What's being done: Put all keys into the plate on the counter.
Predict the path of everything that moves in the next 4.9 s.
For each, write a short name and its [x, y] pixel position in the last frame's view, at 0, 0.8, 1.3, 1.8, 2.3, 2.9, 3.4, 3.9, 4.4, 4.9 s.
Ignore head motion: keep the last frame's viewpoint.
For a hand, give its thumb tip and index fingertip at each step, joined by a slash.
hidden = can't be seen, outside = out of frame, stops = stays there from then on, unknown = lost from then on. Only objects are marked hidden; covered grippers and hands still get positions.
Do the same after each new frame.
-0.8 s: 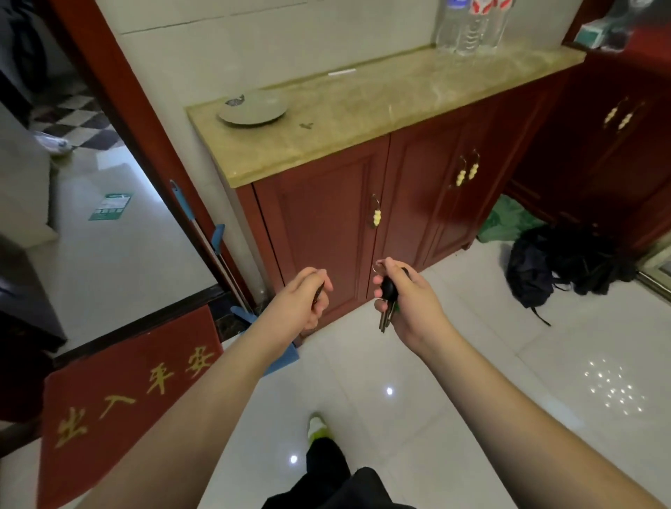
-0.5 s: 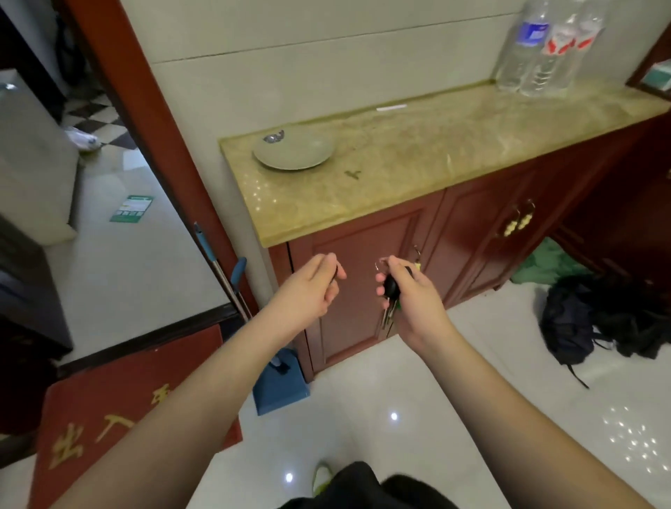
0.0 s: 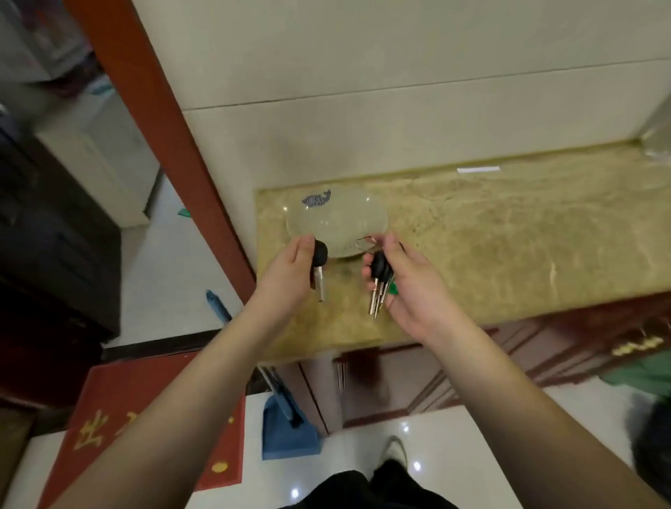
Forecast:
single black-headed key: [320, 264] [316, 220] [321, 220] [314, 213] [318, 201] [331, 205] [301, 221] [305, 224] [308, 223] [311, 225]
bunch of black-headed keys: [379, 277] [361, 210] [339, 218] [328, 212] [335, 209] [339, 209] [307, 217] [316, 220] [318, 218] [324, 222]
green-headed brass key: [391, 288] [373, 206] [349, 208] [339, 202] [345, 197] [362, 202] [331, 211] [349, 207] [352, 204] [355, 206]
small metal key with clip ring: hidden hidden hidden hidden hidden [317, 202] [291, 202] hidden hidden hidden
left hand: [308, 234]/[324, 254] [309, 193]/[302, 211] [313, 193]/[307, 200] [314, 197]/[308, 200] [333, 205]/[328, 193] [336, 205]/[326, 199] [309, 204]/[303, 199] [316, 211]/[309, 204] [329, 213]/[311, 208] [316, 203]/[312, 210]
right hand: [384, 232]/[366, 240] [352, 195]/[346, 185] [332, 204]/[329, 195] [323, 194]/[325, 187] [330, 197]/[328, 180] [344, 200]/[342, 193] [316, 211]/[309, 204] [330, 204]/[325, 196] [331, 208]/[330, 207] [338, 213]/[339, 214]

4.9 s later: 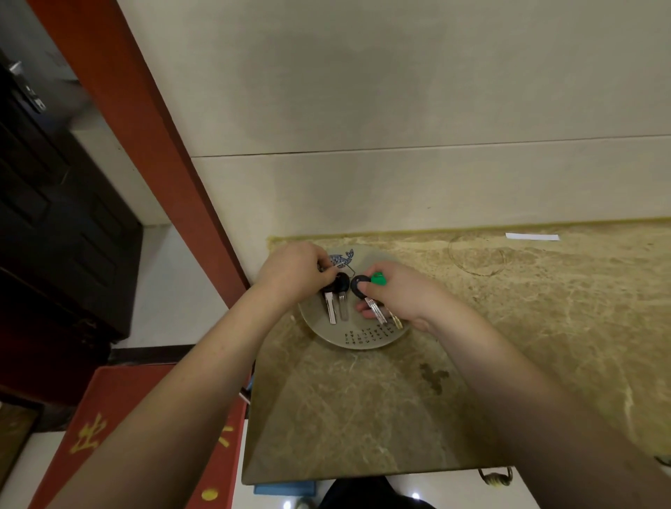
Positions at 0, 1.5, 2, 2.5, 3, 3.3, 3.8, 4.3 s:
small metal key with clip ring: hidden [312, 265] [308, 256] [377, 245] [394, 268] [392, 277] [384, 281] [384, 286]
left hand: [336, 266]/[330, 271] [330, 272]/[325, 266] [332, 253]/[325, 256] [372, 251]/[391, 230] [400, 289]/[399, 237] [336, 249]/[338, 225] [327, 283]/[331, 254] [345, 299]/[340, 251]
right hand: [360, 285]/[360, 286] [363, 273]/[359, 259] [364, 271]/[361, 255] [376, 248]/[364, 253] [395, 255]/[395, 251] [384, 271]/[385, 267] [389, 260]/[387, 249] [383, 290]/[390, 290]

